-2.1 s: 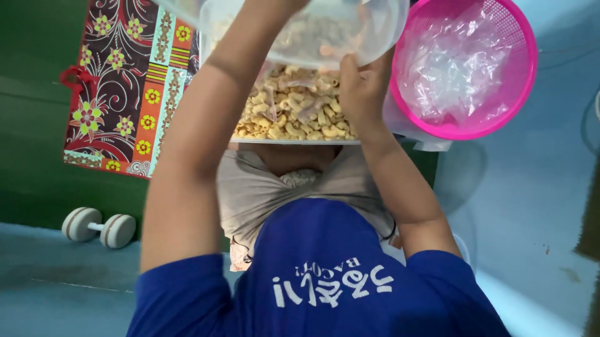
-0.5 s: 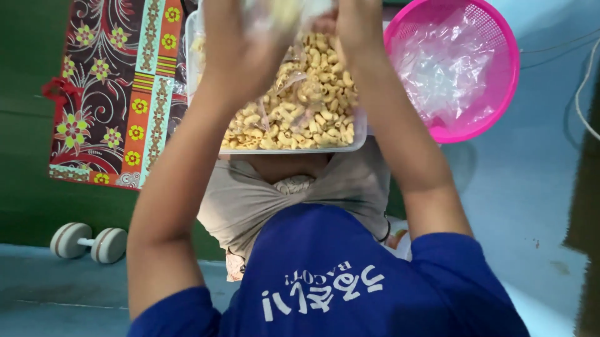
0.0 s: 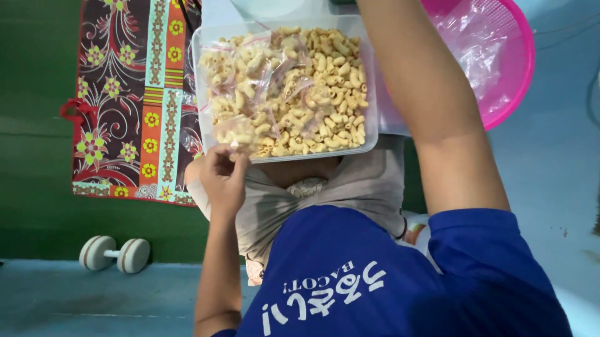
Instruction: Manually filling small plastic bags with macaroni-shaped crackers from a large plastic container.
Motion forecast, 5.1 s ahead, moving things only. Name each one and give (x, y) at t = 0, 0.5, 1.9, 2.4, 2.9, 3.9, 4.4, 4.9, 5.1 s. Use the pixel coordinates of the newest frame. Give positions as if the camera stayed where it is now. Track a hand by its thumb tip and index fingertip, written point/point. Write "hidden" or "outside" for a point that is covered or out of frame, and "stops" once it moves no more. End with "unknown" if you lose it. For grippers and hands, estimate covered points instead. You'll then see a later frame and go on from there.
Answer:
small zip bag of crackers: (234, 133) (299, 125) (316, 156) (311, 150) (344, 132) (368, 51) hidden hidden hidden
left hand: (244, 152)/(235, 151) (301, 141)/(285, 124) (310, 167)/(313, 176) (301, 164)/(301, 163) (306, 166)/(300, 156) (299, 177)/(297, 175) (291, 166)/(287, 164) (264, 102)/(261, 93) (252, 99)/(252, 95)
right hand: (345, 15)/outside (314, 126)/(317, 106) (322, 165)/(323, 159) (328, 163)/(334, 160) (371, 122)/(373, 114) (396, 48)/(399, 39) (485, 73)/(502, 40) (439, 94)/(445, 79) (389, 123)/(392, 118)

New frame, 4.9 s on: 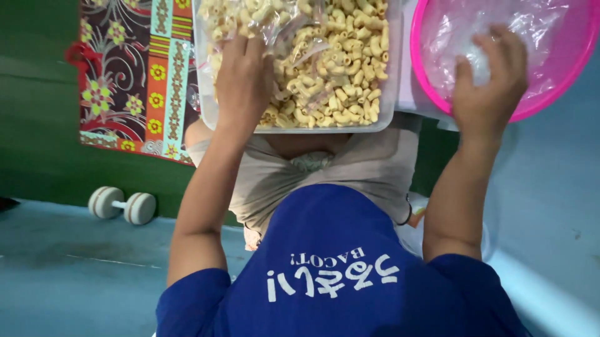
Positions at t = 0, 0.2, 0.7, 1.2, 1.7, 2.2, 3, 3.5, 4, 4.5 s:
small zip bag of crackers: (246, 30) (253, 28) (313, 101) (311, 104) (315, 100) (340, 98) (372, 20) (373, 27) stops
left hand: (265, 61)/(262, 49) (251, 56)/(252, 50) (316, 128)/(308, 124) (321, 146)/(311, 138) (300, 121)/(294, 121) (302, 123)/(292, 116) (296, 136)/(293, 134) stops
right hand: (460, 62)/(469, 43) (399, 91)/(403, 85) (308, 128)/(314, 114) (313, 133)/(316, 125) (325, 122)/(328, 120) (360, 95)/(361, 91) outside (379, 13)/(383, 6) (379, 17)/(384, 10) (381, 14)/(388, 3)

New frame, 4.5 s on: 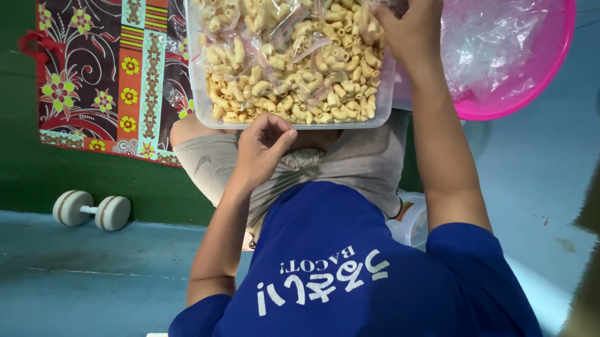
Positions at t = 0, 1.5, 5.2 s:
bunch of empty clear plastic bags: (489, 47) (454, 62) hidden
left hand: (292, 134)/(288, 133) (303, 126)/(299, 123) (299, 80)/(296, 74)
right hand: (377, 7)/outside (427, 49)/(466, 35) outside

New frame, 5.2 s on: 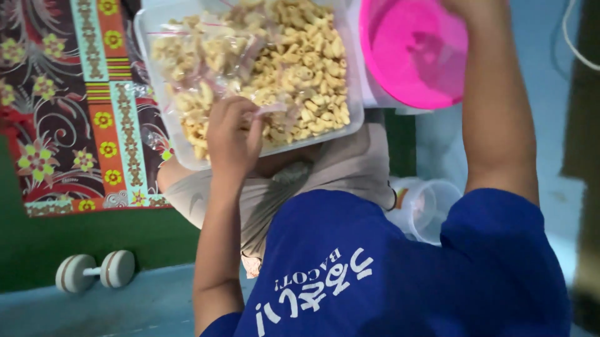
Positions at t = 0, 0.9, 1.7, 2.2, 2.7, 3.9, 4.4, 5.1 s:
small zip bag of crackers: (274, 105) (257, 109) (288, 109) (285, 120) (282, 123) (314, 24) outside hidden
small zip bag of crackers: hidden hidden hidden hidden hidden hidden (238, 65) (264, 118)
left hand: (260, 116)/(256, 112) (234, 113)/(243, 110) (296, 140)/(291, 137) (277, 133)/(272, 138) (265, 130)/(261, 127) (234, 61)/(233, 56) (229, 87)/(231, 86) (271, 148)/(268, 149)
right hand: (420, 1)/outside outside (291, 138)/(293, 128) (293, 131)/(297, 134) (301, 121)/(308, 93) (331, 16)/(327, 7) outside (284, 118)/(284, 102)

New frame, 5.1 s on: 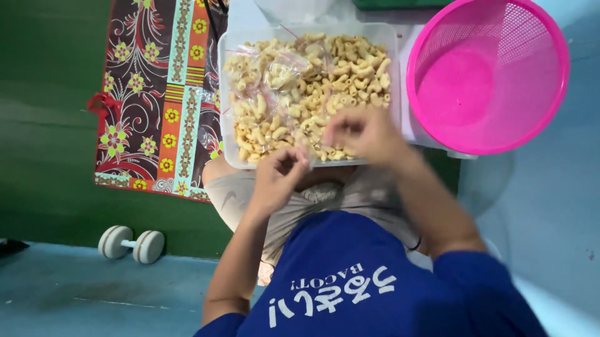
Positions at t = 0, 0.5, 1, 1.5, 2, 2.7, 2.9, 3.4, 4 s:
small zip bag of crackers: (307, 136) (323, 148) (316, 147) (322, 151) (322, 86) (348, 79) (370, 77) (355, 123) (349, 123)
small zip bag of crackers: hidden hidden hidden hidden (308, 132) (311, 125) (330, 110) (322, 97) (320, 128)
left hand: (308, 163)/(306, 164) (335, 182)/(329, 186) (309, 171)/(311, 165) (305, 158)/(299, 156) (294, 156)/(289, 152) (314, 150)/(309, 138) (328, 126)/(325, 113) (326, 97)/(316, 87) (317, 133)/(292, 114)
right hand: (326, 137)/(328, 123) (333, 173)/(336, 169) (329, 170)/(338, 160) (348, 153)/(348, 140) (342, 86)/(353, 71) (380, 49)/(389, 58) (411, 69)/(419, 59) (383, 118)/(395, 96) (340, 123)/(342, 118)

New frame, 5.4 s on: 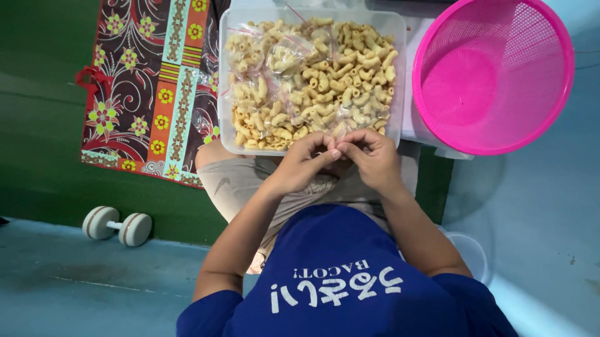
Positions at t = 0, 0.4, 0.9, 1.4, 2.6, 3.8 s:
left hand: (339, 157)/(336, 158) (332, 145)/(329, 155) (340, 147)/(334, 131) (340, 154)/(335, 152) (337, 149)/(332, 151) (312, 136)/(305, 128)
right hand: (339, 145)/(341, 141) (338, 146)/(340, 141) (338, 139)/(339, 133) (337, 150)/(341, 138) (339, 142)/(339, 139) (363, 129)/(373, 124)

